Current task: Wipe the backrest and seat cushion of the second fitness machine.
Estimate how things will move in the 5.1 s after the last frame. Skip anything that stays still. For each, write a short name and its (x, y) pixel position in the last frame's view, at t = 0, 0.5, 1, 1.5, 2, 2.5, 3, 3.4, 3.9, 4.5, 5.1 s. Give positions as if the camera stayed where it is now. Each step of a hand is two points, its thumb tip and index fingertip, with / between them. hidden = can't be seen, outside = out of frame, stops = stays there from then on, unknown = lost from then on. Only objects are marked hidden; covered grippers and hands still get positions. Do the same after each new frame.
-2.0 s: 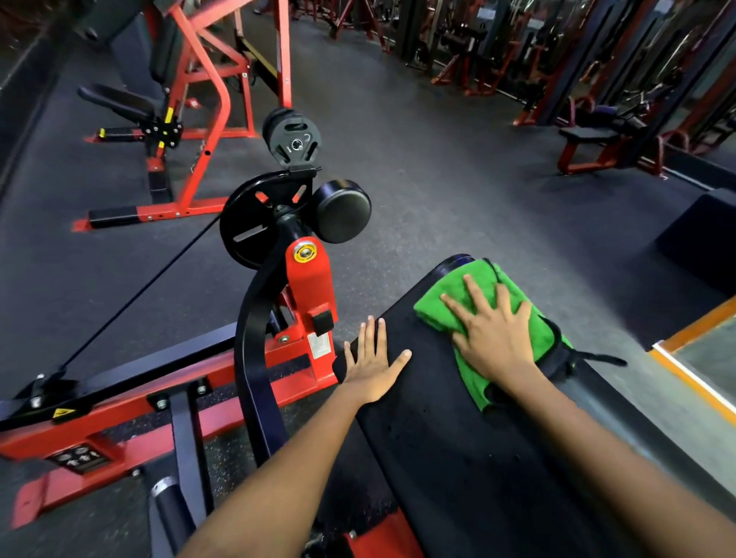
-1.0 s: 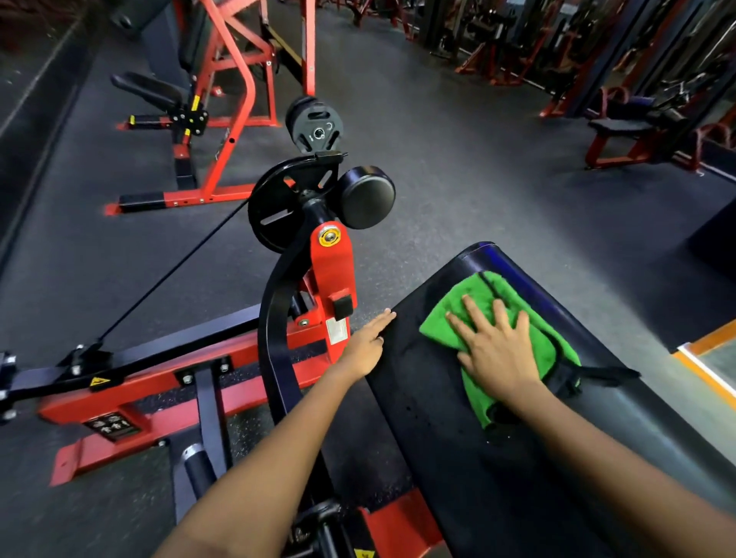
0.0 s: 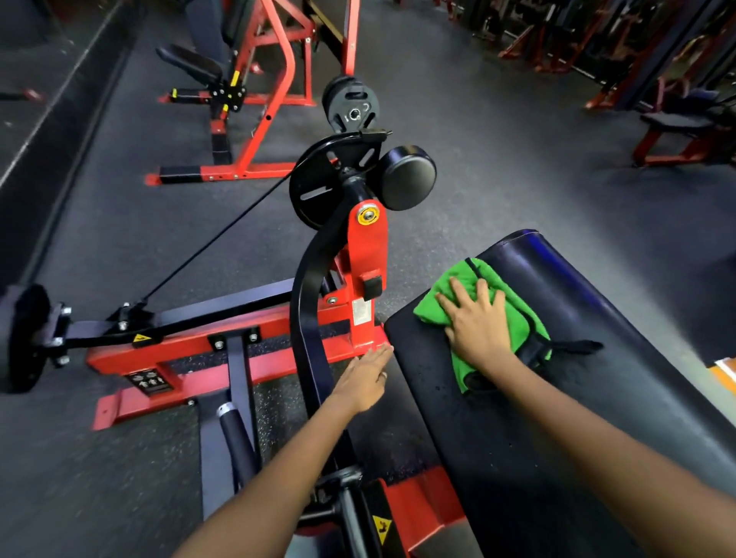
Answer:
green cleaning cloth with black trim: (481, 319) (446, 331) (469, 342) (474, 364) (511, 369) (537, 392) (592, 375) (579, 404) (587, 369) (587, 381) (575, 421)
left hand: (380, 371)/(390, 341) (377, 396)/(387, 383) (407, 383)/(386, 332) (398, 404)/(399, 334) (411, 389)/(400, 335) (437, 358)/(424, 323) (457, 363)/(443, 330) (463, 361)/(443, 328) (485, 363)/(462, 325) (480, 362)/(460, 328) (477, 363)/(461, 328)
right hand: (446, 326)/(441, 291) (411, 343)/(400, 312) (435, 348)/(424, 315) (438, 371)/(423, 339) (472, 367)/(460, 334) (504, 427)/(497, 376) (543, 396)/(542, 345) (505, 404)/(530, 385) (517, 367)/(537, 331) (539, 385)/(548, 346) (533, 449)/(532, 383)

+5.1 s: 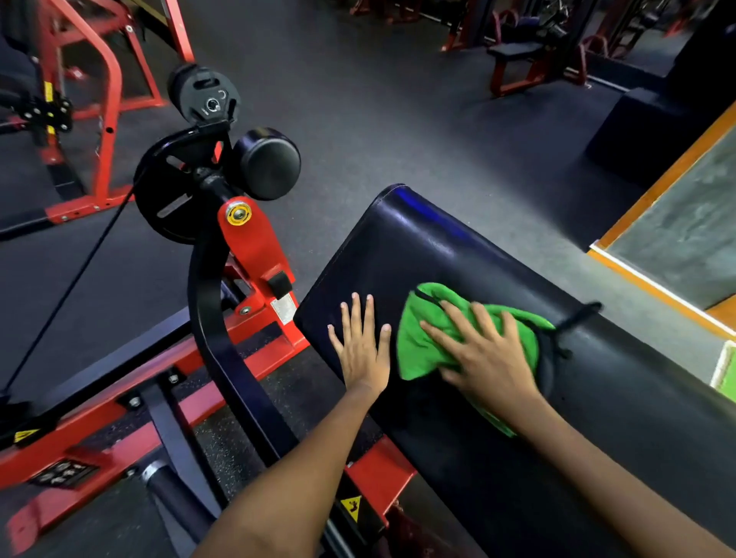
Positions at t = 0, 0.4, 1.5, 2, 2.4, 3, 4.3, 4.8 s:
green cleaning cloth with black trim: (474, 345) (470, 373) (473, 481) (502, 442) (581, 401) (534, 338) (515, 307) (587, 376)
left hand: (383, 325)/(362, 297) (384, 325)/(364, 297) (409, 344)/(382, 312) (416, 341)/(395, 314) (473, 329)/(443, 290) (455, 330)/(437, 293) stops
right hand: (449, 383)/(432, 325) (433, 411)/(434, 350) (462, 551)/(445, 485) (477, 498)/(469, 428) (531, 407)/(554, 355) (489, 339)/(500, 293) (480, 317)/(486, 270) (533, 378)/(569, 336)

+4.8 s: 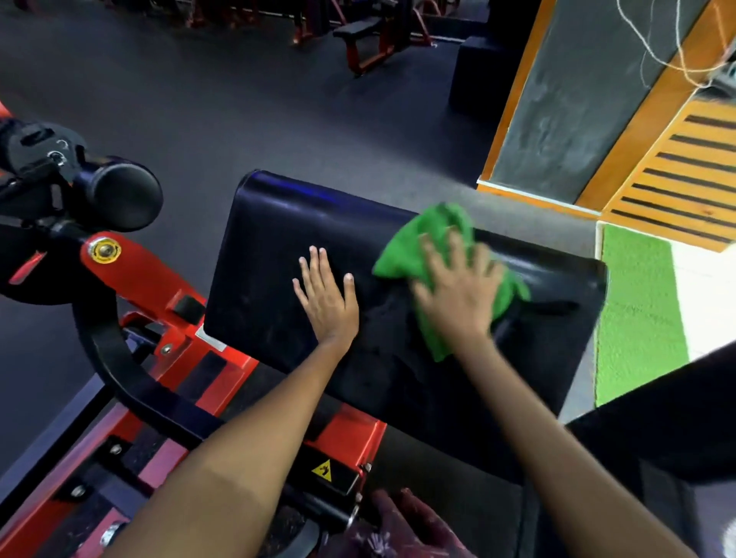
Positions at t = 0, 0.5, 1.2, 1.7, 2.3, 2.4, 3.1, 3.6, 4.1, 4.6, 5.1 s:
green cleaning cloth with black trim: (449, 270) (463, 274) (430, 367) (474, 365) (476, 410) (501, 425) (546, 351) (537, 357) (457, 375) (469, 374) (458, 394)
left hand: (346, 274)/(321, 252) (345, 275)/(320, 253) (346, 275)/(319, 252) (419, 292)/(406, 253) (419, 292)/(405, 254) (419, 292)/(405, 253) (420, 291)/(405, 254) (419, 291)/(404, 253) (410, 285)/(403, 252) stops
right hand: (412, 289)/(426, 245) (430, 289)/(442, 242) (408, 394)/(394, 338) (446, 390)/(440, 334) (456, 438)/(438, 384) (481, 450)/(460, 398) (513, 354)/(532, 306) (507, 361)/(518, 312) (436, 402)/(423, 353) (448, 402)/(432, 352) (448, 440)/(423, 392)

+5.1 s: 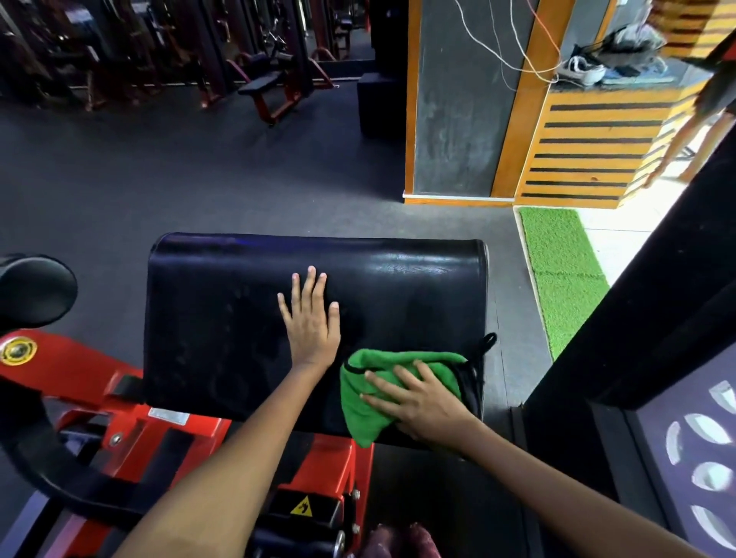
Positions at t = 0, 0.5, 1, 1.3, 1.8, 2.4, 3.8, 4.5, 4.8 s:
green cleaning cloth with black trim: (400, 389) (466, 287) (477, 343) (478, 436) (482, 438) (480, 291) (497, 265) (438, 246) (369, 250)
left hand: (331, 302)/(320, 275) (407, 262)/(404, 243) (421, 266)/(399, 246) (447, 279)/(400, 244) (455, 270)/(417, 239) (456, 285)/(447, 251) (472, 263)/(425, 248) (316, 256)/(288, 255) (269, 263)/(250, 263)
right hand: (402, 434)/(368, 397) (446, 294)/(452, 253) (481, 326)/(492, 303) (481, 415)/(484, 389) (488, 411)/(483, 387) (490, 263)/(486, 250) (480, 238)/(473, 229) (420, 263)/(394, 246) (362, 264)/(327, 256)

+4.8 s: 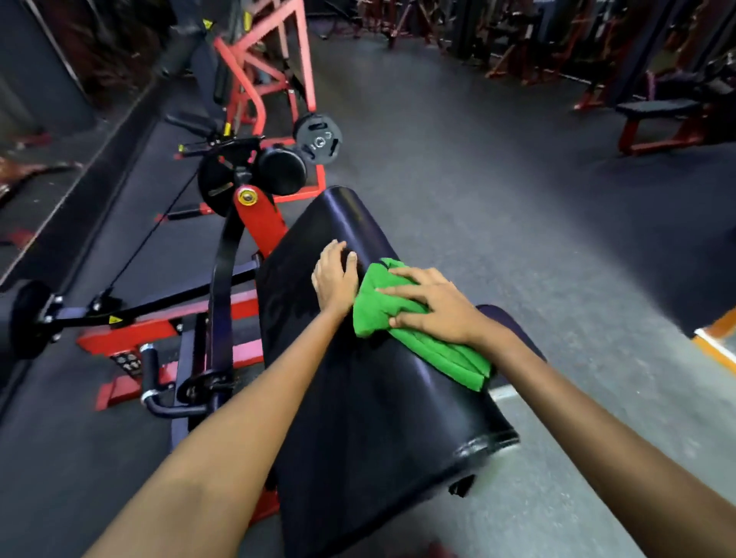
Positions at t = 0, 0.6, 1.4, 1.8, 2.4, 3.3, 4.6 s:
green cleaning cloth with black trim: (414, 319) (399, 288) (367, 244) (376, 262) (445, 349) (410, 294) (360, 217)
left hand: (350, 255)/(344, 245) (358, 261)/(342, 252) (339, 253)/(328, 246) (356, 312)/(338, 315) (425, 361)/(411, 385) (454, 333)/(397, 308) (394, 250)/(346, 217)
right hand: (384, 321)/(376, 288) (380, 291)/(363, 268) (352, 240)/(343, 224) (360, 265)/(346, 245) (436, 355)/(407, 323) (405, 292)/(377, 268) (354, 212)/(339, 197)

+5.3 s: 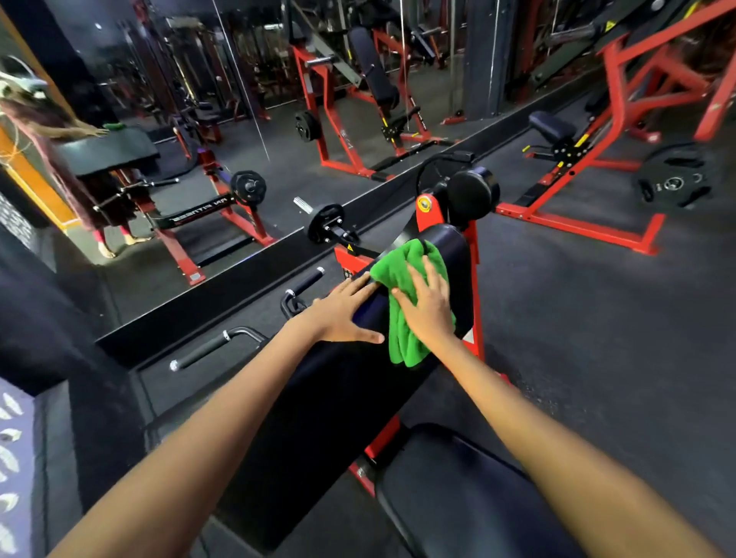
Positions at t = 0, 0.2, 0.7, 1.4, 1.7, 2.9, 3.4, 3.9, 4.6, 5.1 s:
green cleaning cloth with black trim: (412, 297) (387, 317) (306, 397) (245, 486) (281, 480) (287, 471) (309, 467) (336, 443) (357, 388) (366, 382)
left hand: (387, 343)/(375, 277) (344, 385)/(349, 310) (258, 457)/(271, 375) (214, 553)/(204, 437) (217, 539)/(206, 435) (247, 489)/(242, 402) (272, 419)/(281, 364) (297, 420)/(284, 361) (304, 428)/(280, 362) (308, 431)/(282, 361)
right hand: (393, 290)/(406, 263) (366, 311)/(380, 281) (285, 392)/(310, 352) (218, 490)/(251, 442) (271, 455)/(309, 436) (273, 453)/(309, 428) (301, 442)/(338, 431) (332, 420)/(364, 415) (359, 366)/(388, 364) (369, 360)/(398, 359)

